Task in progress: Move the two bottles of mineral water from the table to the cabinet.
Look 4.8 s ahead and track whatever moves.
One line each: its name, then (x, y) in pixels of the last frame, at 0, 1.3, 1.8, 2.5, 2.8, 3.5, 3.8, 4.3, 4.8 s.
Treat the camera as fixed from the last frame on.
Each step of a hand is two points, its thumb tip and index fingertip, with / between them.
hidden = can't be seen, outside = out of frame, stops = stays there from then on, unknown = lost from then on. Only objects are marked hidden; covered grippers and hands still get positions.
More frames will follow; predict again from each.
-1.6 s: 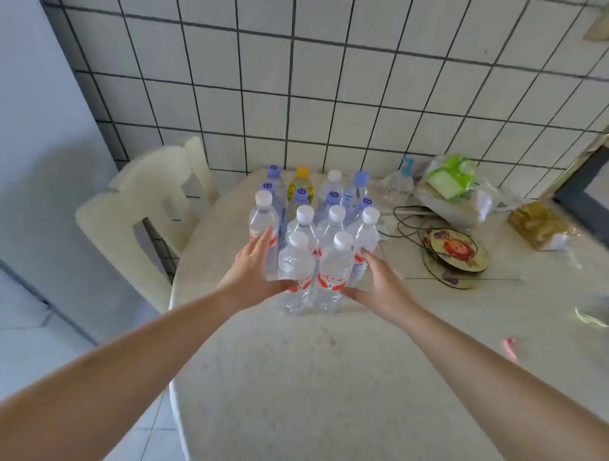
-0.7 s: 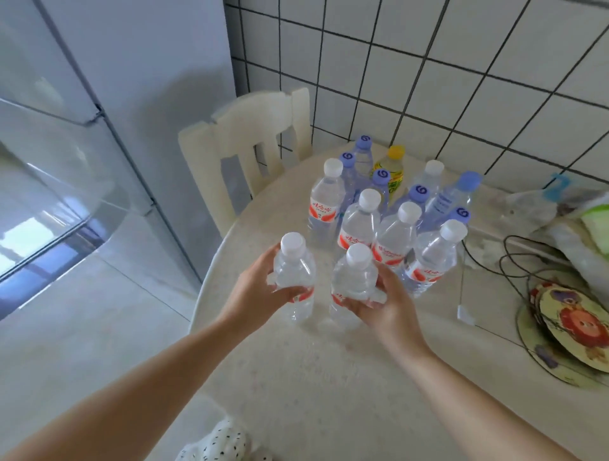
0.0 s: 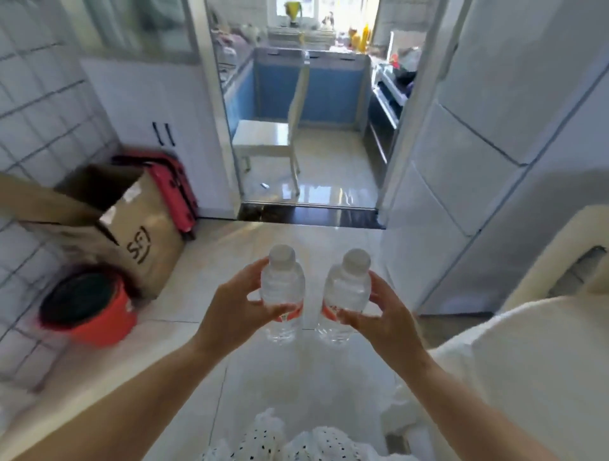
clear water bottle with red label: (283, 297) outside hidden hidden hidden hidden hidden hidden hidden
clear water bottle with red label: (344, 298) outside hidden hidden hidden hidden hidden hidden hidden
right hand: (335, 317)/(352, 271) outside unknown

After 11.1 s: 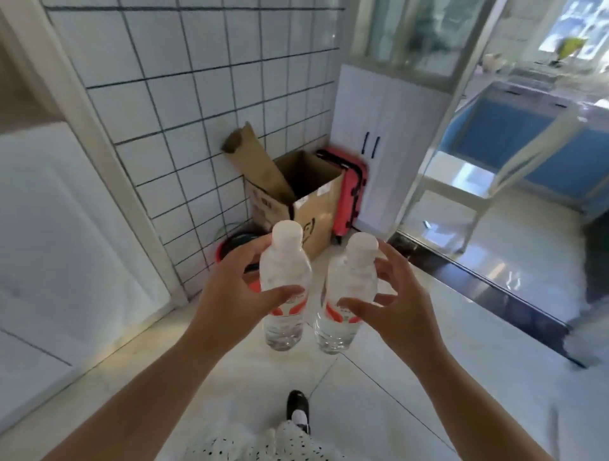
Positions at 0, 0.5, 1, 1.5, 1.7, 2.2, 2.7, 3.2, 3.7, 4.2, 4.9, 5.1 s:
clear water bottle with red label: (285, 289) (70, 199) outside outside outside outside outside outside outside outside outside outside
clear water bottle with red label: (346, 296) (128, 184) outside outside outside outside outside outside outside outside outside outside
left hand: (306, 296)/(286, 240) (84, 197)/(38, 163) outside outside outside outside outside outside outside outside outside outside
right hand: (342, 308)/(367, 241) (127, 195)/(127, 153) outside outside outside outside outside outside outside outside outside outside

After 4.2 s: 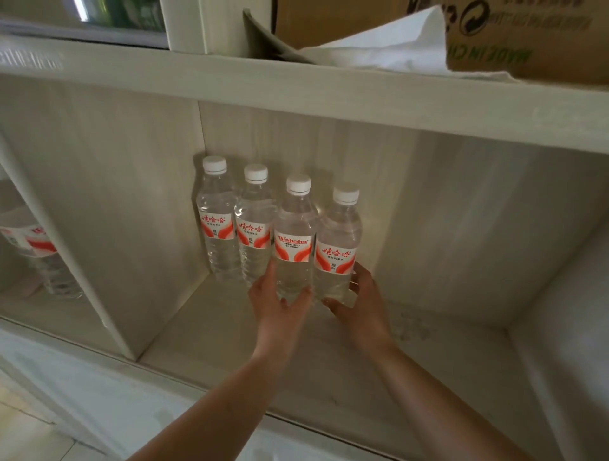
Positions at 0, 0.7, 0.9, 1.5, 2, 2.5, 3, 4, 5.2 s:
left hand: (316, 287)/(288, 250) (315, 281)/(296, 258) (318, 303)/(288, 267) outside unknown
right hand: (318, 297)/(346, 258) (319, 295)/(350, 256) (349, 315)/(374, 278) outside unknown

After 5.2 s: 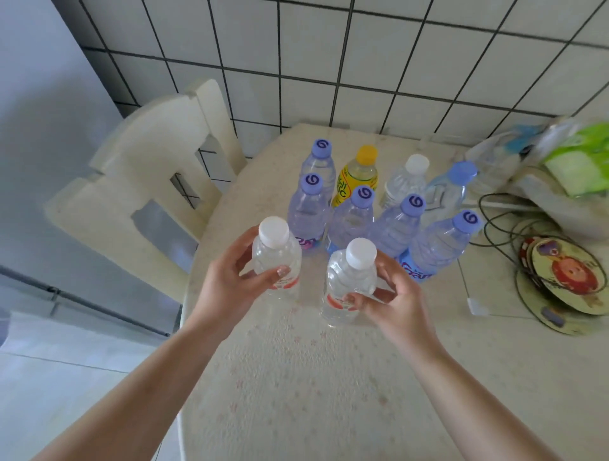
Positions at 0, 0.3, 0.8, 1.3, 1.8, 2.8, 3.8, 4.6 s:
clear water bottle with red label: (277, 261) (199, 363) hidden hidden hidden hidden hidden hidden
clear water bottle with red label: (348, 283) (307, 359) outside hidden hidden hidden hidden hidden
left hand: (289, 276)/(272, 232) (226, 380)/(187, 310) unknown
right hand: (337, 299)/(361, 250) (299, 399)/(312, 314) outside unknown

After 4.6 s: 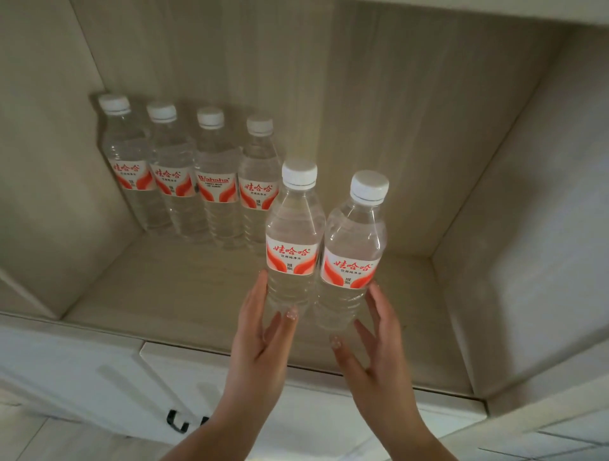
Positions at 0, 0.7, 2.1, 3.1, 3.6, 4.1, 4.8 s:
clear water bottle with red label: (294, 246) (300, 208) (295, 188) hidden hidden hidden hidden
clear water bottle with red label: (352, 257) (347, 216) (339, 197) hidden hidden hidden hidden
left hand: (293, 310)/(275, 268) (304, 257)/(276, 222) (332, 278)/(322, 237) unknown
right hand: (332, 341)/(367, 277) (333, 267)/(356, 224) (376, 297)/(405, 263) unknown

